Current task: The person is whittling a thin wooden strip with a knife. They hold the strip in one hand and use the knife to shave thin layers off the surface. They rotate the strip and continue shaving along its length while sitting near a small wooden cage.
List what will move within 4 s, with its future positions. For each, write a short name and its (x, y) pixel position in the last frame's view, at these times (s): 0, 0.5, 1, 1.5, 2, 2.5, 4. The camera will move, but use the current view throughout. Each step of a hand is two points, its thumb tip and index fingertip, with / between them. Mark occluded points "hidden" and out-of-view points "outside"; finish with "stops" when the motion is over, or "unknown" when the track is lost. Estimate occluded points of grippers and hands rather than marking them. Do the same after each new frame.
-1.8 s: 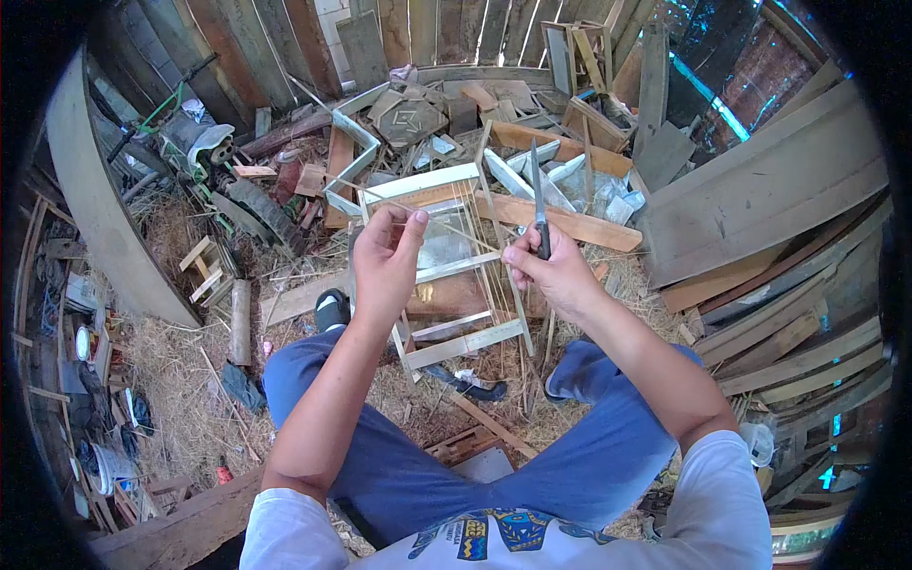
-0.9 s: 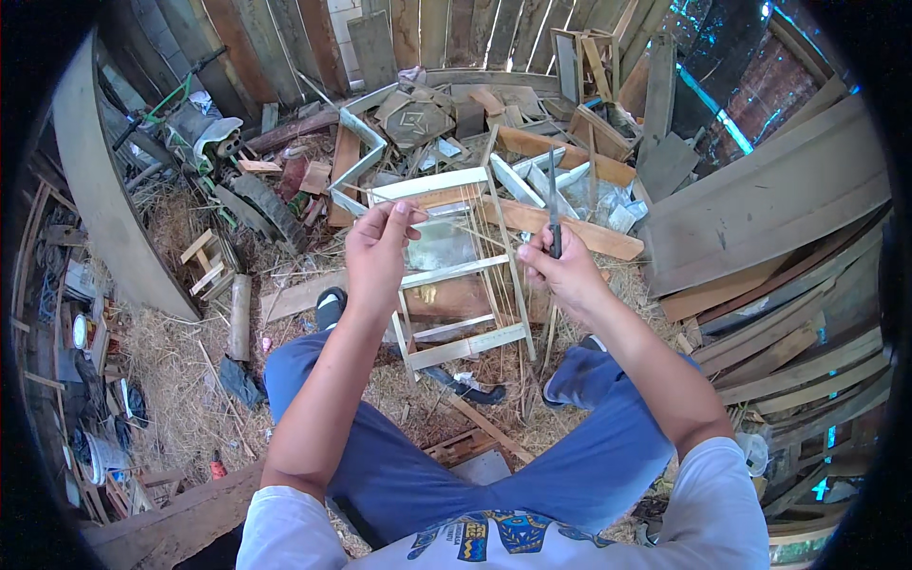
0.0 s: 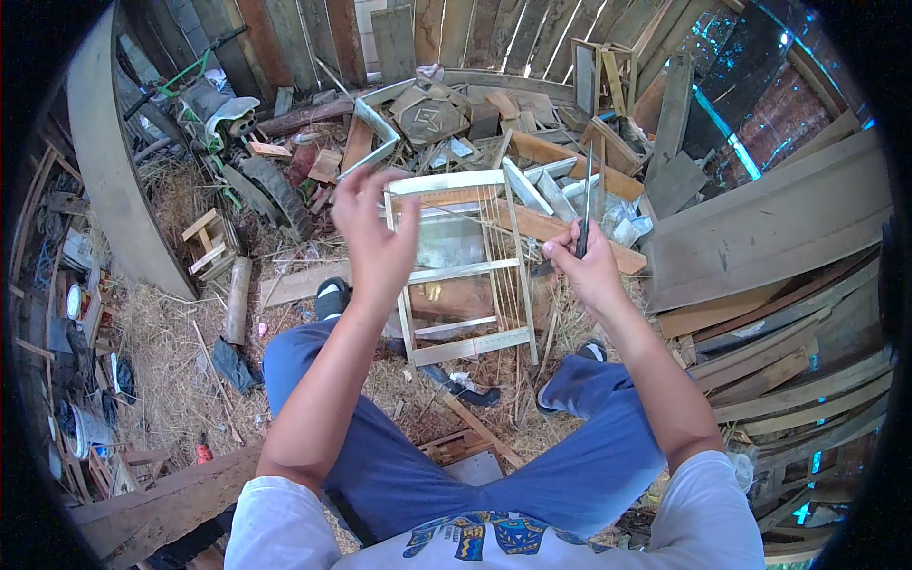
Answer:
knife with black handle: (586, 211) (610, 206) (508, 242) (499, 247) (503, 244) (578, 204) (506, 242)
thin wooden strip: (492, 228) (534, 239) (511, 214) (514, 224) (512, 236) (516, 251) (519, 229)
left hand: (404, 204)/(388, 179) (468, 267)/(471, 264) (486, 251)/(494, 260) (491, 260)/(498, 273) (498, 261)/(500, 271) (503, 281)/(505, 291) (499, 269)/(504, 284)
right hand: (547, 246)/(570, 237) (576, 221)/(590, 225) (526, 260)/(536, 259) (517, 262)/(534, 261) (517, 254)/(537, 256) (577, 205)/(585, 222) (520, 260)/(539, 260)

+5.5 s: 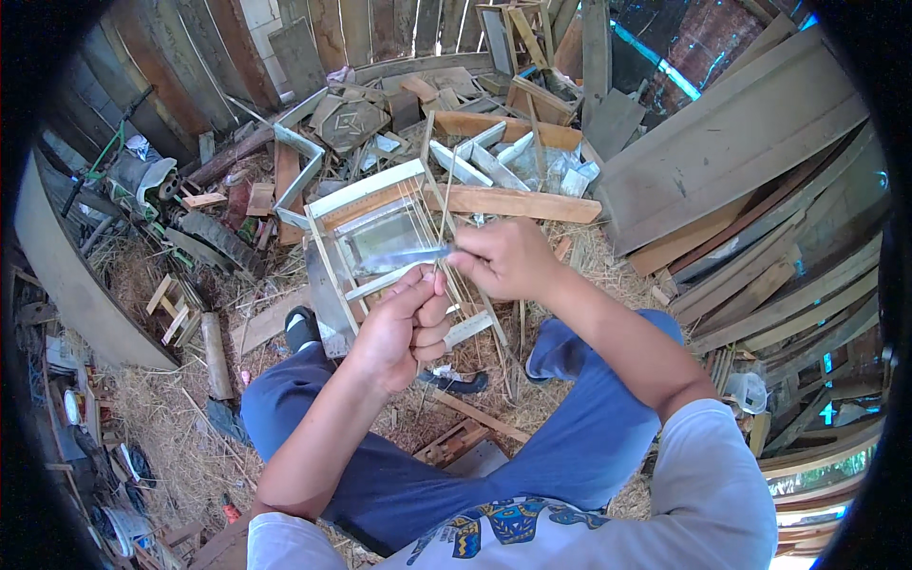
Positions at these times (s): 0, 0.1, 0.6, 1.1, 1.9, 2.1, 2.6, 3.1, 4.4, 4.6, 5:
knife with black handle: (428, 254) (452, 194) (456, 215) (470, 205) (460, 220) (458, 222) (439, 233) (421, 250) (490, 177) (512, 157) (438, 232)
thin wooden strip: (442, 232) (441, 243) (428, 220) (402, 222) (405, 211) (405, 215) (428, 221) (439, 235) (445, 251) (444, 236) (444, 222)
left hand: (435, 274)/(438, 284) (436, 272)/(440, 282) (424, 260)/(433, 270) (403, 245)/(413, 253) (403, 244)/(415, 252) (408, 248)/(421, 254) (428, 259)/(441, 268) (437, 269)/(444, 280) (440, 276)/(445, 292) (438, 272)/(449, 289) (438, 269)/(449, 283)
right hand: (457, 245)/(482, 243) (465, 222)/(486, 225) (481, 220)/(494, 223) (481, 220)/(492, 223) (469, 232)/(492, 231) (466, 234)/(491, 232) (460, 240)/(480, 236) (451, 248)/(470, 245) (487, 200)/(496, 203) (522, 158)/(525, 167) (465, 247)/(483, 244)

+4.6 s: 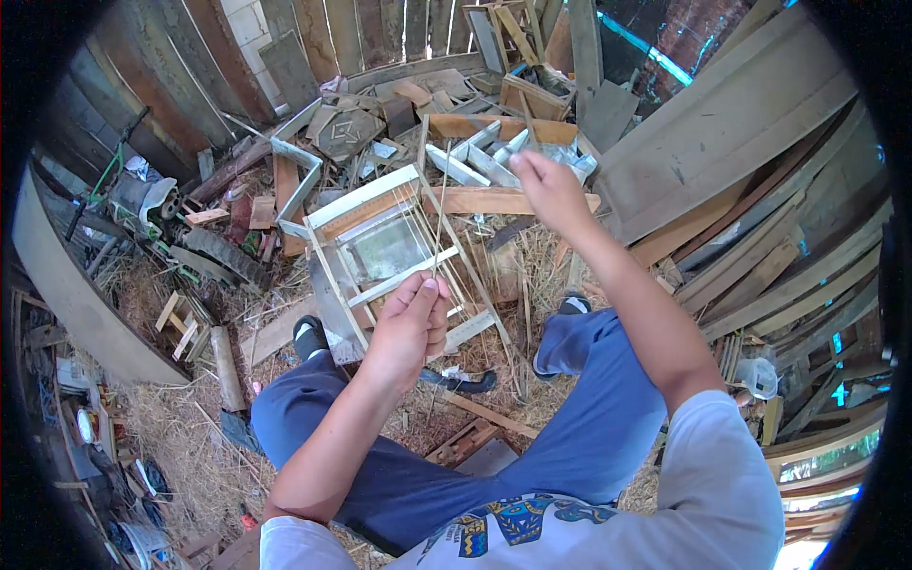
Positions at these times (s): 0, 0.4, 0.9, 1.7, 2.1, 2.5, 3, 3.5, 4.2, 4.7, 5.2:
knife with black handle: (502, 160) (432, 239) (463, 199) (448, 215) (440, 235) (452, 211) (496, 151) (480, 172) (473, 184) (435, 253) (422, 265)
thin wooden strip: (437, 242) (437, 229) (445, 250) (444, 237) (443, 240) (441, 242) (448, 246) (463, 247) (459, 246) (438, 229) (435, 237)
right hand: (511, 160)/(516, 168) (459, 252)/(478, 247) (479, 212)/(489, 213) (469, 236)/(488, 235) (458, 245)/(480, 242) (476, 221)/(495, 224) (502, 165)/(513, 182) (470, 205)/(470, 211) (462, 219)/(459, 227) (457, 258)/(474, 256) (451, 266)/(470, 259)

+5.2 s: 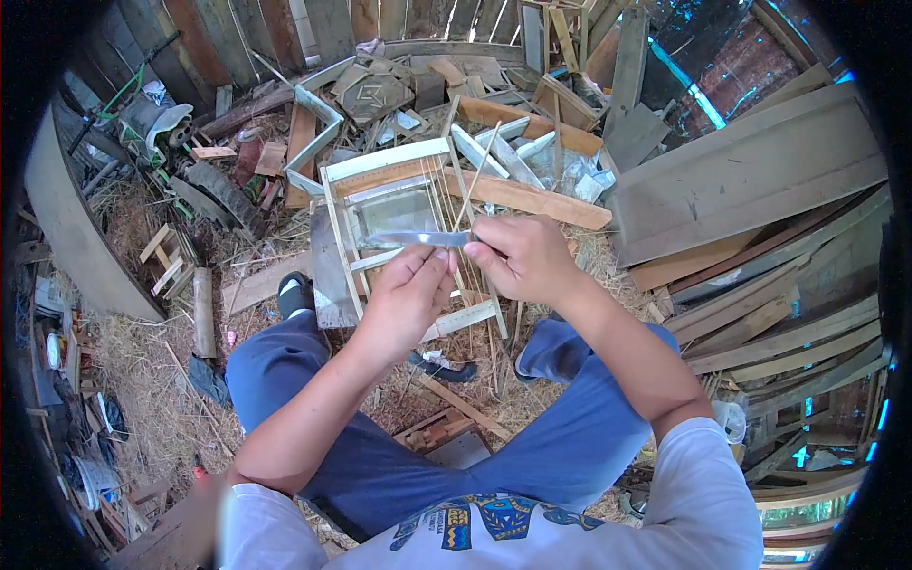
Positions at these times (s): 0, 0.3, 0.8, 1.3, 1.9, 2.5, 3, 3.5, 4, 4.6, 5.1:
knife with black handle: (442, 239) (448, 236) (450, 229) (460, 222) (491, 176) (481, 187) (454, 234) (440, 243) (444, 241) (467, 206) (444, 238)
right hand: (472, 247)/(491, 244) (472, 240)/(493, 238) (481, 230)/(497, 230) (497, 211)/(513, 215) (514, 191)/(522, 201) (501, 206)/(509, 211) (477, 246)/(495, 246) (473, 249)/(492, 249) (481, 237)/(501, 241) (497, 217)/(510, 224) (471, 249)/(490, 248)

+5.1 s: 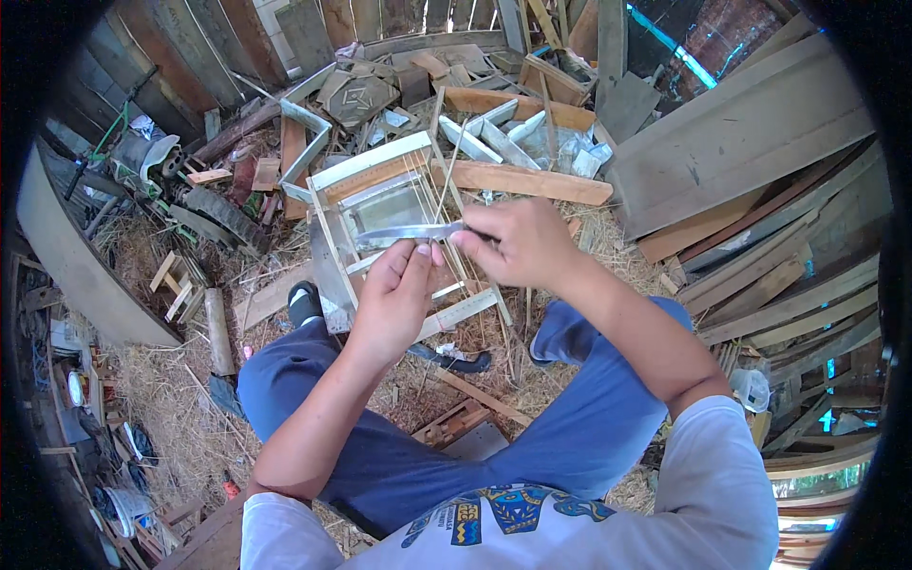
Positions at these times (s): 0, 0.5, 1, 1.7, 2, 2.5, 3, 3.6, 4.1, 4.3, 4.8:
knife with black handle: (430, 231) (440, 209) (448, 213) (519, 139) (460, 175) (442, 202) (506, 135) (428, 220) (429, 211) (446, 199) (477, 159)
right hand: (458, 238)/(479, 235) (464, 222)/(483, 222) (477, 200)/(496, 204) (522, 150)/(527, 161) (479, 193)/(489, 199) (464, 217)/(484, 221) (524, 140)/(523, 150) (455, 239)/(477, 233) (453, 231)/(480, 226) (464, 218)/(488, 216) (480, 194)/(503, 198)

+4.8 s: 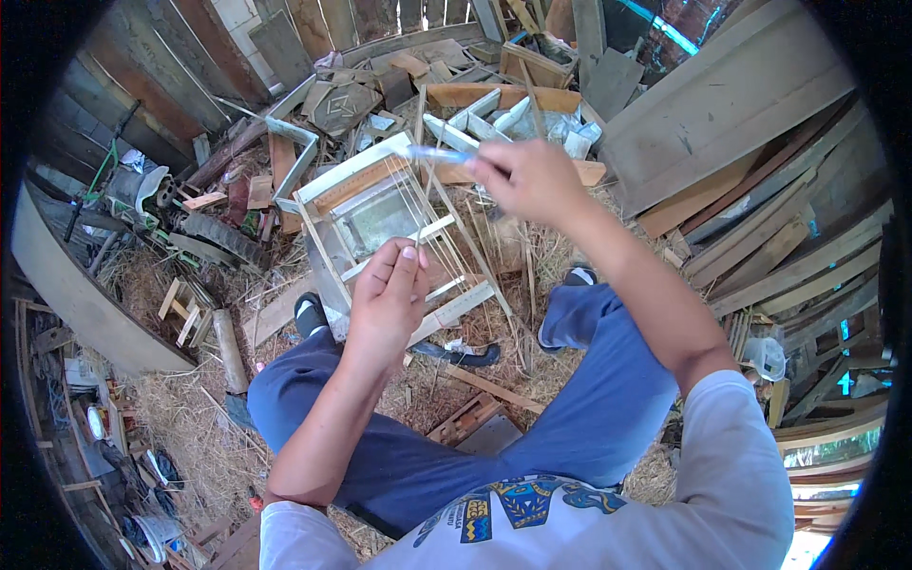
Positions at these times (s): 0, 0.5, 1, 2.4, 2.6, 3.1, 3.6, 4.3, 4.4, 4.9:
knife with black handle: (453, 157) (434, 191) (408, 238) (468, 133) (458, 142) (438, 165) (431, 190) (429, 189) (415, 220) (413, 234)
right hand: (460, 191)/(485, 192) (452, 204)/(474, 207) (441, 233)/(464, 231) (491, 139)/(489, 173) (483, 152)/(483, 183) (470, 181)/(468, 182) (460, 199)/(463, 204) (453, 208)/(457, 214) (446, 226)/(452, 232) (442, 233)/(451, 239)

